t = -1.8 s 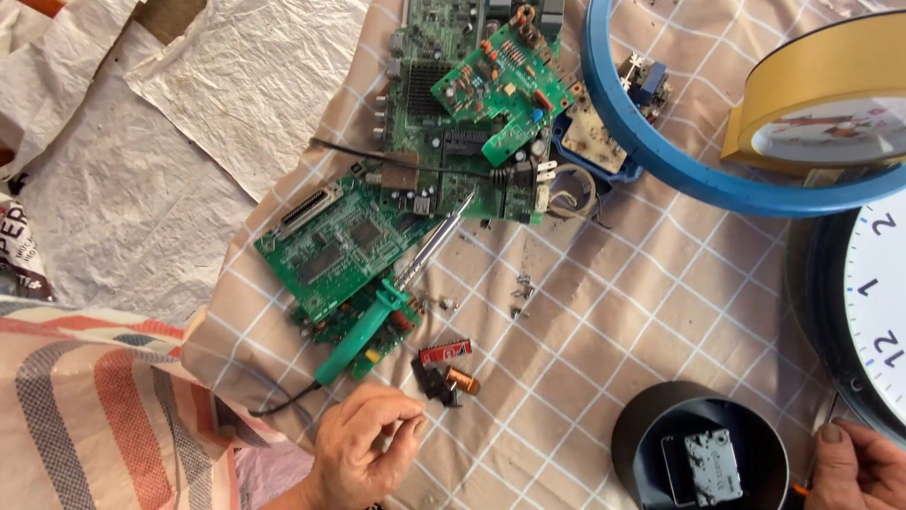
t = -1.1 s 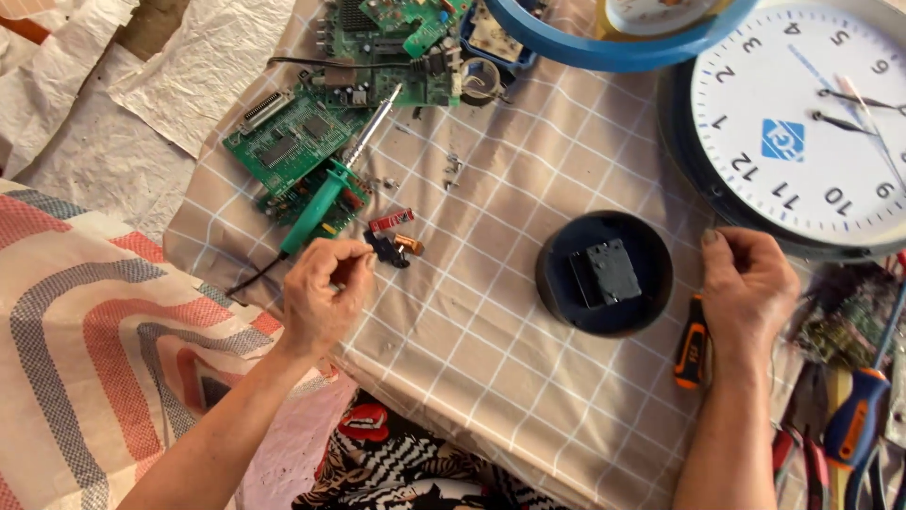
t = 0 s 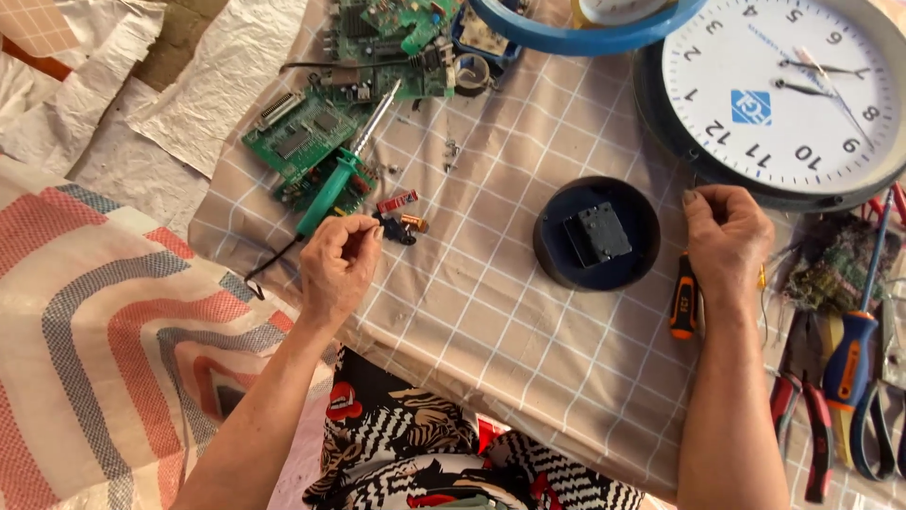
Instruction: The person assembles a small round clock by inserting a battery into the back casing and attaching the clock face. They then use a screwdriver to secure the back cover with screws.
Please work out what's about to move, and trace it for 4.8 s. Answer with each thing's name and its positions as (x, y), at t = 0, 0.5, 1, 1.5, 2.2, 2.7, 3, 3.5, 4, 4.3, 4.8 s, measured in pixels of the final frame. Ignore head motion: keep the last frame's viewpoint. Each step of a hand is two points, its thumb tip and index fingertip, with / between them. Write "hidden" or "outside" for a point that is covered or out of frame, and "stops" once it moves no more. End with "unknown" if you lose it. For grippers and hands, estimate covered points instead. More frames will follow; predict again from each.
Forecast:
left hand: (374, 231)/(373, 224) (372, 231)/(371, 222) (378, 180)/(380, 171) (393, 134)/(393, 137) (385, 127)/(395, 139) (428, 155)/(421, 160) (443, 157)/(441, 159) (432, 155)/(446, 146) (400, 130)/(409, 121) (408, 114)/(408, 121) (411, 109)/(400, 122)

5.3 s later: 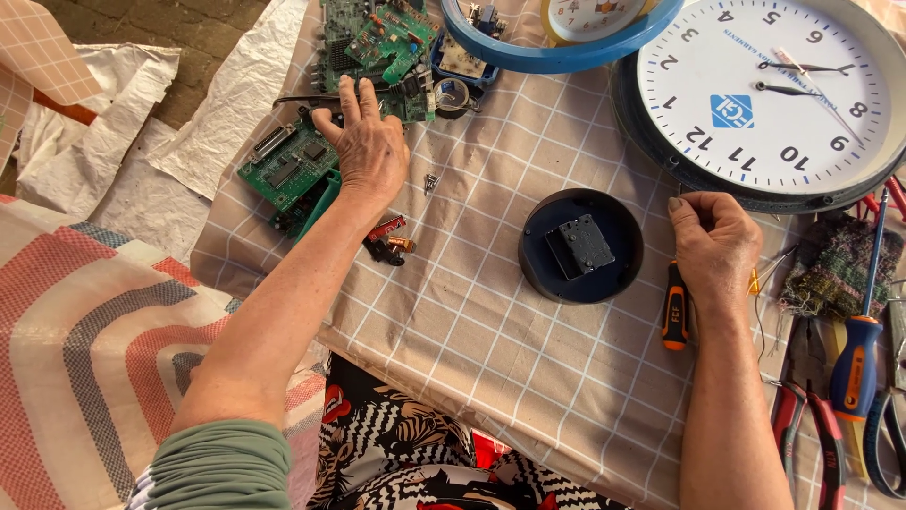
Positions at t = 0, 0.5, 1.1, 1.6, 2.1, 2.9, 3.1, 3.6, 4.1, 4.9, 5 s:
short thin black stick-like piece: hidden (420, 169) (602, 185) (605, 207) (608, 218) stops
tiny thin metal pin: hidden hidden (676, 183) (630, 207) (618, 218) hidden hidden hidden hidden hidden hidden
left hand: (396, 133)/(388, 141) (404, 184)/(409, 181) (584, 190)/(590, 188) (580, 208)/(587, 208) (587, 218)/(595, 215) stops
right hand: (674, 201)/(677, 201) (671, 198)/(673, 200) (685, 189)/(686, 192) (636, 205)/(637, 204) (617, 215)/(621, 215) (615, 228)/(618, 222) (613, 226)/(616, 218) (615, 225)/(611, 218) stops

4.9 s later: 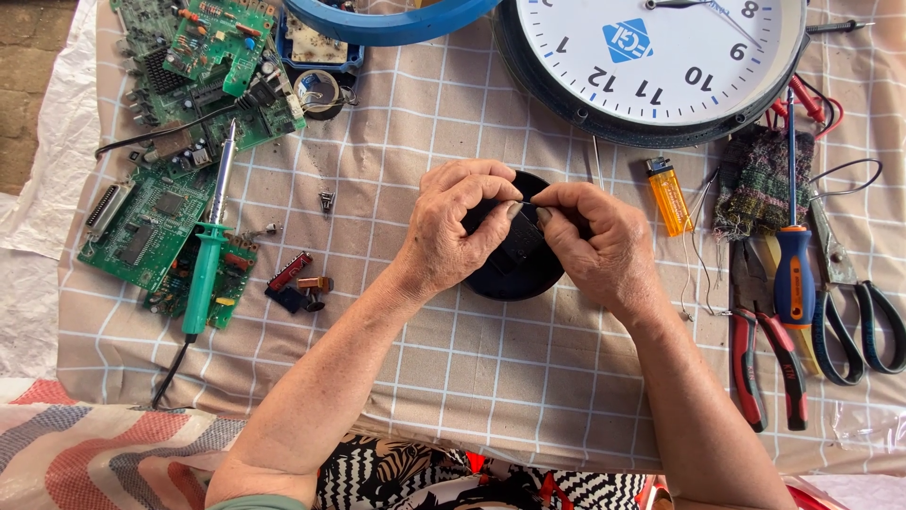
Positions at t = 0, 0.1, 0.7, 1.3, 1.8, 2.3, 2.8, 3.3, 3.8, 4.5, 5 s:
left hand: (516, 204)/(517, 198) (515, 204)/(515, 199) (517, 206)/(516, 200) (515, 205)/(513, 199) (516, 210)/(515, 208) (514, 212)/(511, 213) stops
right hand: (545, 212)/(539, 206) (546, 212)/(539, 206) (552, 211)/(545, 203) (553, 195)/(553, 186) (534, 205)/(533, 194) (539, 209)/(532, 203) (535, 211)/(530, 202) (533, 210)/(528, 202) stops

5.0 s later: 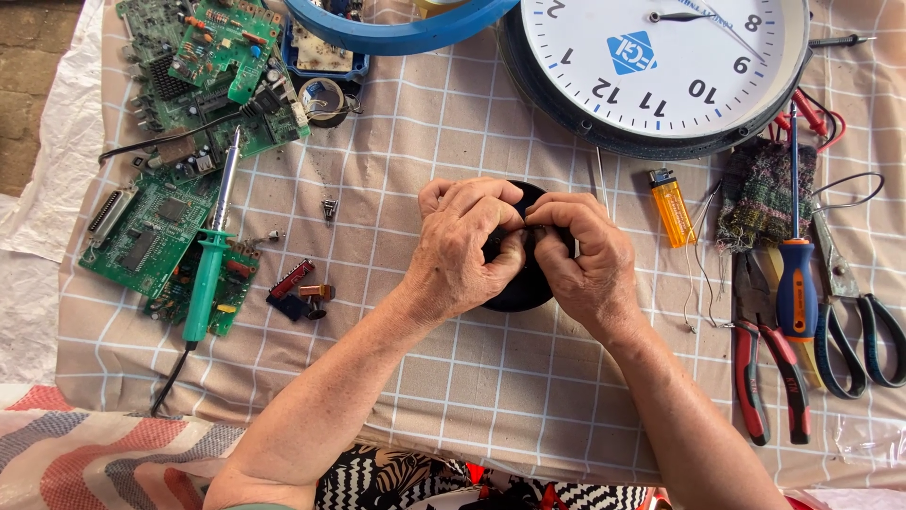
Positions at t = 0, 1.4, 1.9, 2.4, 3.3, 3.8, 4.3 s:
right hand: (537, 226)/(526, 221) (548, 212)/(540, 207) (539, 215)/(540, 204) (539, 223)/(532, 218) (537, 227)/(529, 219) (541, 233)/(527, 224) (531, 229)/(526, 228)

